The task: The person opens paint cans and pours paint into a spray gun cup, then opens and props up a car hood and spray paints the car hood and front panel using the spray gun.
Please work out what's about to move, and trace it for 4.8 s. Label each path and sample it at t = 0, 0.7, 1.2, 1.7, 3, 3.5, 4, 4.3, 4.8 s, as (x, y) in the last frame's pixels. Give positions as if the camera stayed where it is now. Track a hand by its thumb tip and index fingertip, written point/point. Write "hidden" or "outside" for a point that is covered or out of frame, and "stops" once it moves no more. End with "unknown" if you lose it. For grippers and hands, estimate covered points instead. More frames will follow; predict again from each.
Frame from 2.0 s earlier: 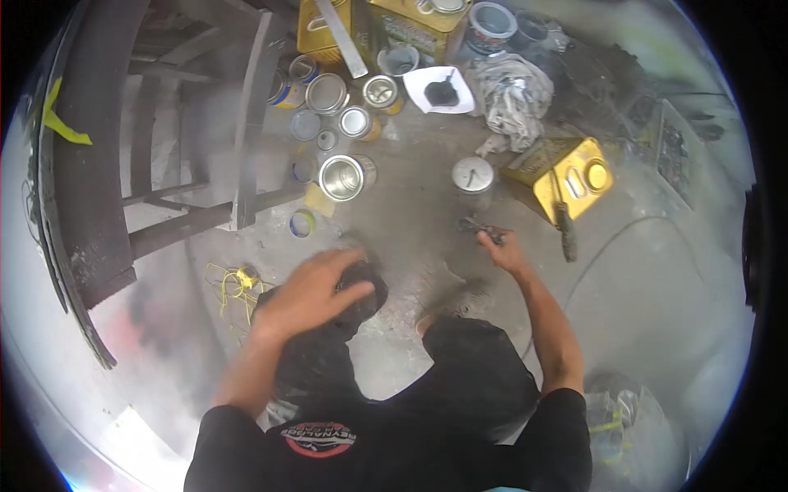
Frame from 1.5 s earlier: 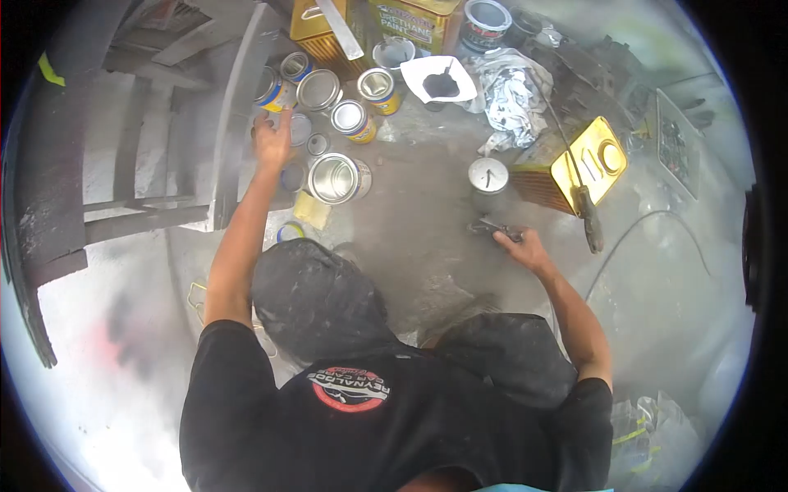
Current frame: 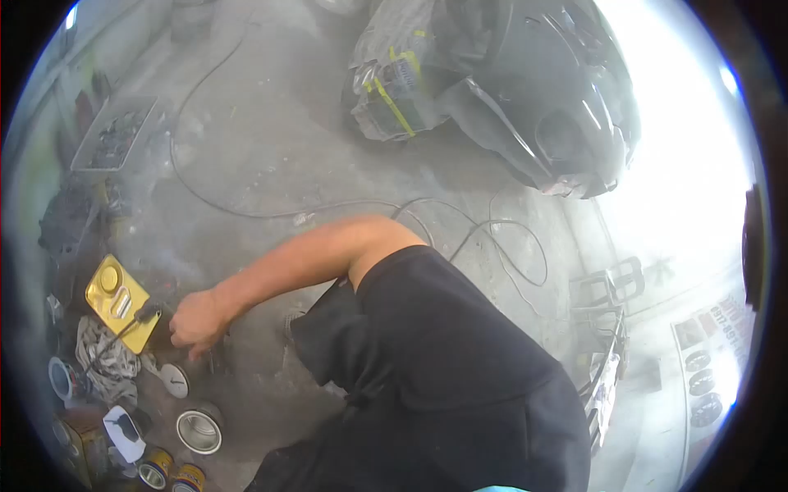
long black-handled screwdriver: (133, 323) (133, 323) (133, 323) (133, 323) (128, 330) (235, 416) (227, 422) (234, 429) (232, 432)
large metal can lid: hidden (246, 490) (255, 468) (254, 467) (241, 467) stops
left hand: (150, 439)/(134, 456) (232, 436)/(193, 440) (273, 463)/(229, 479) (270, 465)/(231, 481) (262, 467)/(217, 476) (267, 472)/(220, 478) unknown
right hand: (196, 360)/(186, 341) (253, 452)/(236, 442) (281, 452)/(237, 444) (276, 466)/(229, 451) (146, 324)/(135, 313) (246, 386)/(227, 402) (241, 395)/(218, 411) (244, 399)/(224, 419) (246, 404)/(222, 422)

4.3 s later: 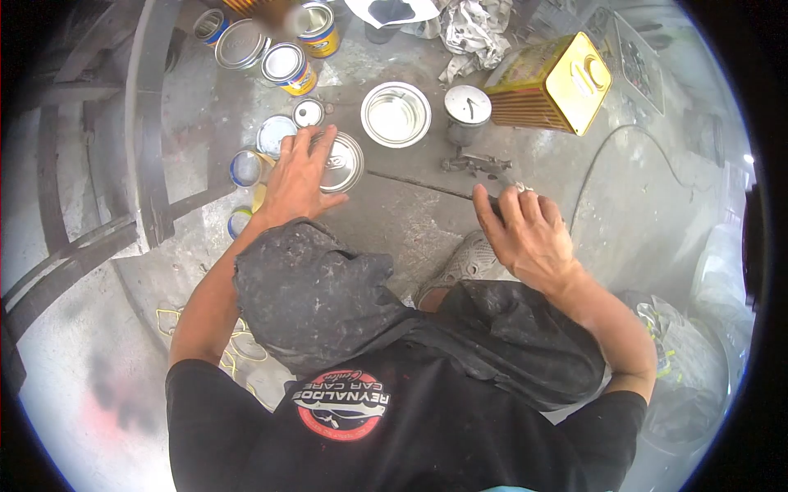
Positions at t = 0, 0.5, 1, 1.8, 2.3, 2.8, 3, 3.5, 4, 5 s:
long black-handled screwdriver: (472, 199) (473, 198) (466, 222) (585, 82) (559, 85) stops
large blue and yellow paint can: (339, 164) (337, 162) (338, 163) (336, 166) (331, 168) (333, 155) (328, 164) (412, 169) (437, 128) (430, 138)
large metal can lid: (337, 162) (336, 161) (337, 161) (333, 167) (327, 172) (327, 169) (266, 151) (269, 152) (288, 159) (315, 133)
left hand: (337, 199)/(333, 129) (336, 198)/(333, 127) (338, 199)/(338, 132) (339, 200)/(335, 139) (333, 204)/(326, 142) (342, 194)/(319, 135) (291, 172)/(238, 128) (285, 172)/(249, 130) (306, 179)/(268, 132) (329, 180)/(304, 98)
right hand: (507, 226)/(484, 188) (506, 229)/(489, 188) (480, 235)/(476, 223) (565, 115)/(588, 80) (332, 209)/(356, 139) (323, 194)/(356, 133) (321, 203)/(353, 135) (415, 211)/(451, 131) (438, 171)/(480, 104) (417, 190)/(468, 109)

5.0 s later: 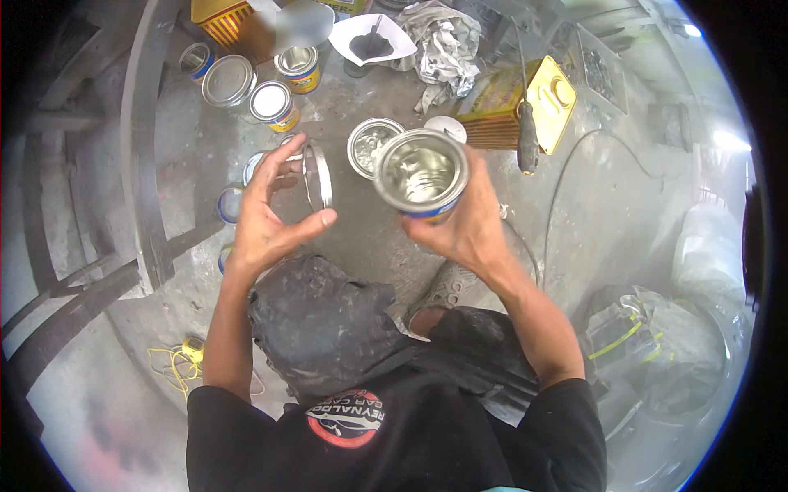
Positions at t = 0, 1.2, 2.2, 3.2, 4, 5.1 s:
long black-handled screwdriver: (526, 111) (526, 111) (526, 111) (526, 111) (526, 111) (423, 233)
large blue and yellow paint can: (421, 176) (329, 216) (203, 138) (212, 138) stops
large metal can lid: (316, 176) (330, 217) (195, 138) stops
small blue and yellow can: (275, 106) (275, 106) (275, 106) (298, 221) (307, 204) (305, 198)
small metal can lid: (270, 101) (270, 101) (270, 101) (293, 221) (304, 208) (304, 198)
left hand: (330, 218)/(301, 140) (339, 249)/(335, 202) (269, 123)/(234, 88) (312, 247)/(291, 196) (317, 227)/(306, 189) (313, 221)/(306, 177)
right hand: (408, 221)/(451, 145) (346, 248)/(365, 192) (376, 231)/(384, 217) (310, 249)/(312, 195) (341, 192)/(343, 157) (462, 257)/(432, 221)

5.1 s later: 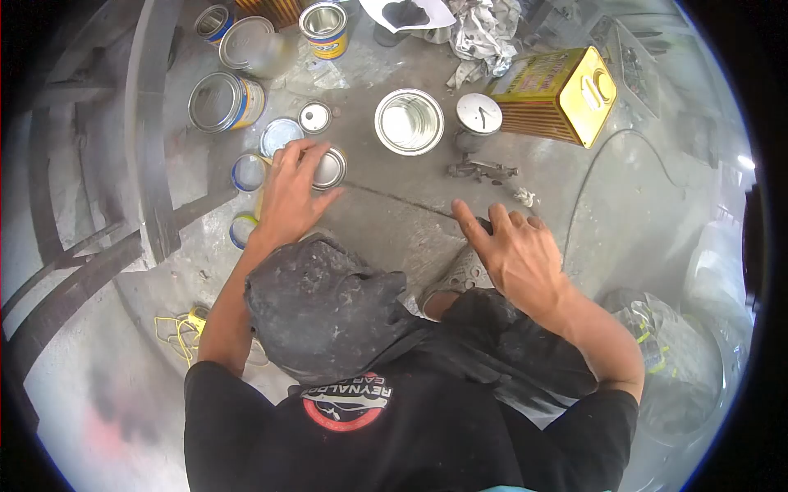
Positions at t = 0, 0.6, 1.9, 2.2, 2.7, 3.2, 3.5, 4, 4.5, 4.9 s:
long black-handled screwdriver: (453, 216) (457, 210) (448, 204) (444, 218) (445, 212) (443, 215) (445, 206) (524, 147) (587, 98) (588, 104)
small metal can lid: (324, 169) (325, 169) (323, 164) (325, 164) (327, 160) (325, 160) (325, 160) (295, 150) (281, 144) (221, 99)
left hand: (333, 194)/(328, 146) (333, 192)/(328, 147) (328, 191)/(320, 140) (333, 185)/(329, 139) (336, 185)/(330, 132) (335, 182)/(325, 135) (337, 179)/(329, 134) (323, 167)/(308, 135) (297, 160)/(267, 131) (243, 106)/(200, 91)
right hand: (491, 246)/(464, 205) (491, 243)/(469, 198) (488, 238)/(468, 195) (467, 251)/(454, 217) (482, 247)/(465, 205) (461, 236)/(453, 217) (464, 231)/(460, 209) (530, 177)/(538, 146) (588, 119)/(601, 93) (590, 120)/(612, 96)

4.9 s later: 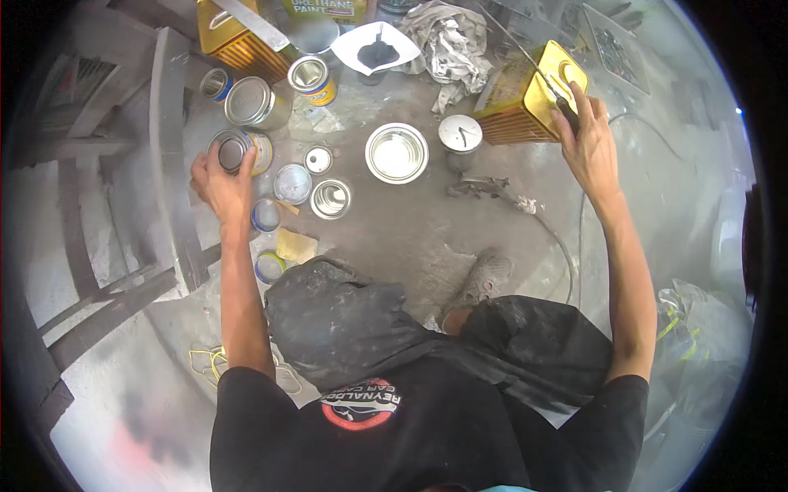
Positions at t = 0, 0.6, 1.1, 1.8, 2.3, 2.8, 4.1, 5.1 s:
metal spray gun with cup: (469, 178) (469, 178) (469, 178) (469, 178) (469, 178) (469, 178) (478, 194) (477, 194)
white spray gun cup lid: (461, 133) (461, 133) (461, 133) (461, 133) (461, 133) (461, 133) (448, 162) (492, 172)
open metal mixing can: (396, 153) (396, 153) (396, 153) (396, 153) (396, 153) (395, 155) (372, 167) (372, 167)
small blue and yellow can: (330, 199) (334, 187) (358, 161) (353, 150) (324, 113) stops
left hand: (251, 158)/(214, 148) (354, 199)/(328, 162) (357, 184)/(361, 129) (365, 171)/(348, 124) (349, 125)/(312, 105) (408, 189)/(369, 136) (387, 214)/(341, 158) (502, 208)/(519, 131)
right hand: (558, 114)/(574, 83) (614, 175)/(634, 151) (613, 187)/(630, 168) (608, 190)/(625, 170) (605, 201)/(621, 177) (530, 216)/(533, 201) (497, 220)/(495, 203) (494, 230)/(488, 198)

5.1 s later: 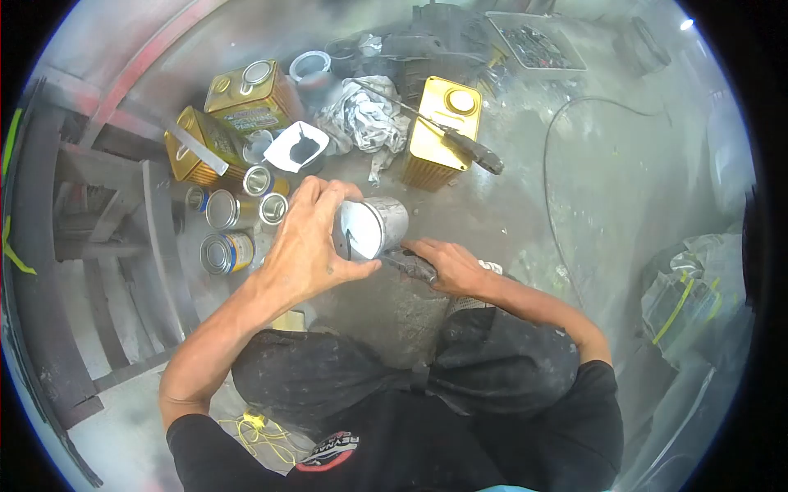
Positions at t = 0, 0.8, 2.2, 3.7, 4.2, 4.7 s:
metal spray gun with cup: (394, 246) (436, 263) (370, 250) (416, 253) (435, 249) (429, 243)
white spray gun cup lid: (357, 231) (443, 105) (444, 107) (444, 107) (444, 107) (458, 106)
open metal mixing can: (324, 244) (324, 244) (293, 237) (324, 235) (322, 227) (322, 227)
left hand: (367, 257)/(354, 194) (454, 128)/(432, 74) (286, 282)/(303, 197) (338, 262)/(304, 210) (333, 254)/(294, 212) (470, 125)/(447, 101)
right hand: (423, 273)/(408, 246) (448, 290)/(439, 256) (394, 282)/(391, 254) (431, 286)/(428, 259) (444, 284)/(442, 256) (436, 285)/(433, 257)

